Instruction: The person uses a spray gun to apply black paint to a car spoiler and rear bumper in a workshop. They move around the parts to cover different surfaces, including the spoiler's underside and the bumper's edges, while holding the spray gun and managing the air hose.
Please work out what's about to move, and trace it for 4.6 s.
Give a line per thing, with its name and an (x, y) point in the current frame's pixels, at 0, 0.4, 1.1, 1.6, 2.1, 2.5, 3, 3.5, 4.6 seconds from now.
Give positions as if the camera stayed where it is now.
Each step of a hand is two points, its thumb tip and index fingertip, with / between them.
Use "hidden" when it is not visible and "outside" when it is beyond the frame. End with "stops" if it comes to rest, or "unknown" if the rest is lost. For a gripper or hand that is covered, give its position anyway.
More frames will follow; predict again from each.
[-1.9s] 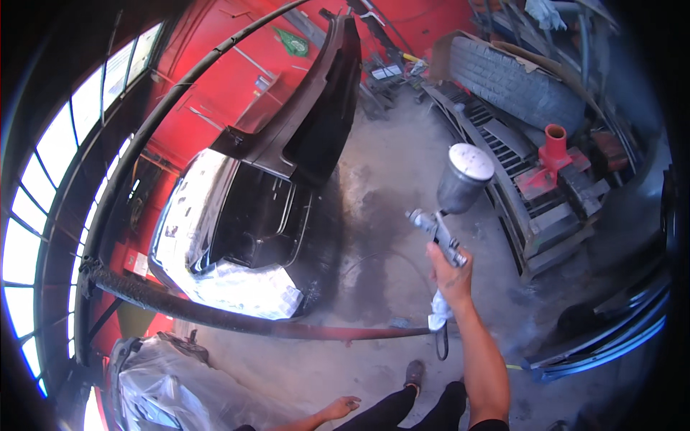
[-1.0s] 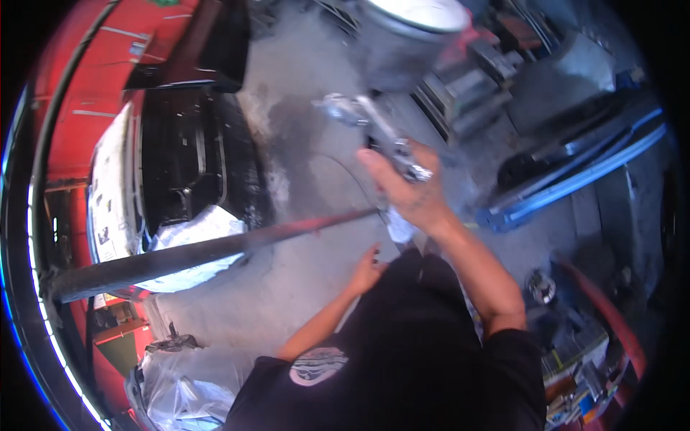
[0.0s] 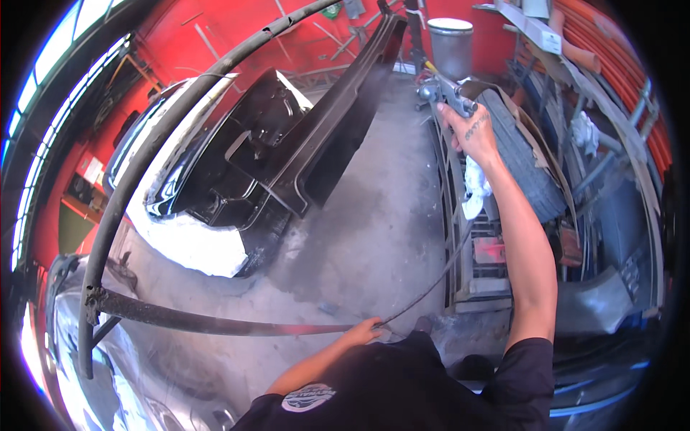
silver spray gun with paint cup: (448, 86) (450, 111) (423, 92) (436, 14) (441, 3) (453, 42) (443, 75) (455, 31) (457, 65)
black air hose: (429, 290) (445, 304) (467, 290) (482, 172) (451, 147) (474, 197) (487, 214) (452, 162) (454, 185)
left hand: (383, 333)/(382, 324) (377, 336)/(377, 328) (392, 324)/(392, 316) (430, 260)/(427, 259) (425, 236)/(420, 228) (404, 280)/(402, 274) (408, 279)/(406, 275) (413, 252)/(405, 249) (394, 271)/(389, 271)
right hand: (439, 108)/(447, 120) (449, 139)/(451, 144) (434, 121)/(441, 128) (437, 27)/(447, 37) (435, 11)/(442, 14) (449, 55)/(451, 61) (450, 87)/(447, 89) (447, 38)/(451, 42) (451, 69)/(453, 72)

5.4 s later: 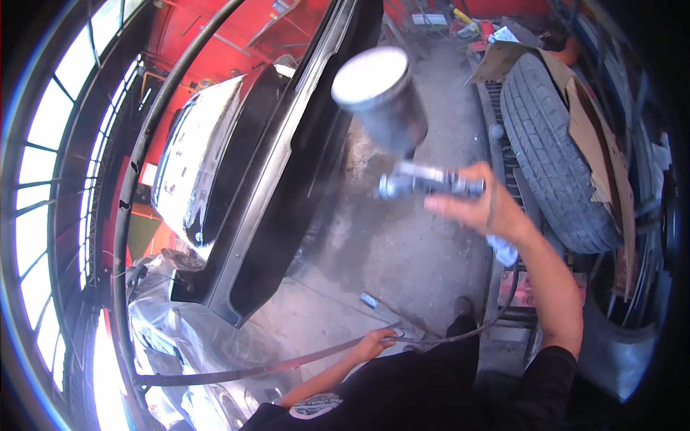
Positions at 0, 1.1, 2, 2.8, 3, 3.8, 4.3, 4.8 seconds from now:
silver spray gun with paint cup: (412, 171) (460, 119) (367, 290) (325, 379) (367, 312) (293, 404) (280, 417) (152, 380)
black air hose: (469, 334) (436, 335) (439, 386) (406, 396) (410, 398) (389, 412) outside outside
left hand: (393, 344)/(395, 336) (376, 349)/(377, 343) (382, 356)/(385, 350) (372, 365)/(374, 359) (369, 367)/(372, 362) (370, 369)/(373, 363) (373, 370)/(378, 363) (378, 370)/(383, 362)
right hand: (431, 206)/(432, 193) (446, 150)/(449, 147) (374, 326)/(384, 318) (342, 400)/(342, 385) (367, 338)/(375, 332) (306, 424)/(304, 411) (285, 426)/(294, 421) (182, 398)/(206, 395)

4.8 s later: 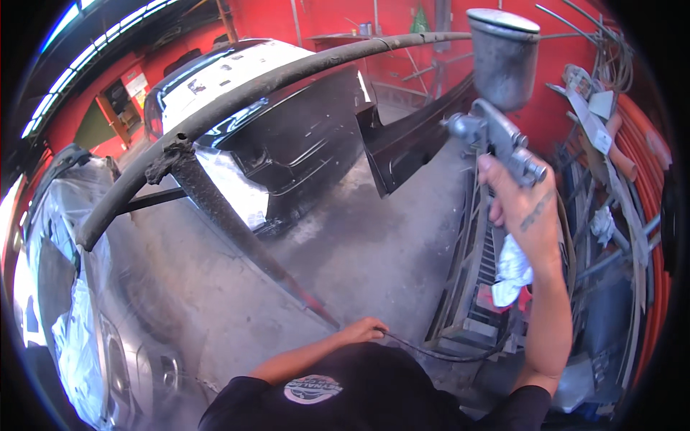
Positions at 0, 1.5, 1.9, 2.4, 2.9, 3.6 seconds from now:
silver spray gun with paint cup: (498, 121) (405, 166) (413, 309) (412, 298) (392, 296) (415, 261)
black air hose: (451, 358) (361, 402) outside (316, 413) (285, 410) (310, 363)
left hand: (382, 336)/(386, 330) (337, 358)/(345, 355) (320, 363)/(329, 362) (299, 356)/(306, 355) (261, 364)/(268, 364) (248, 345)/(253, 343)
right hand: (485, 160)/(487, 177) (361, 216)/(381, 226) (378, 319)/(382, 327) (378, 304)/(374, 310) (368, 299)/(360, 300) (397, 260)/(390, 262)

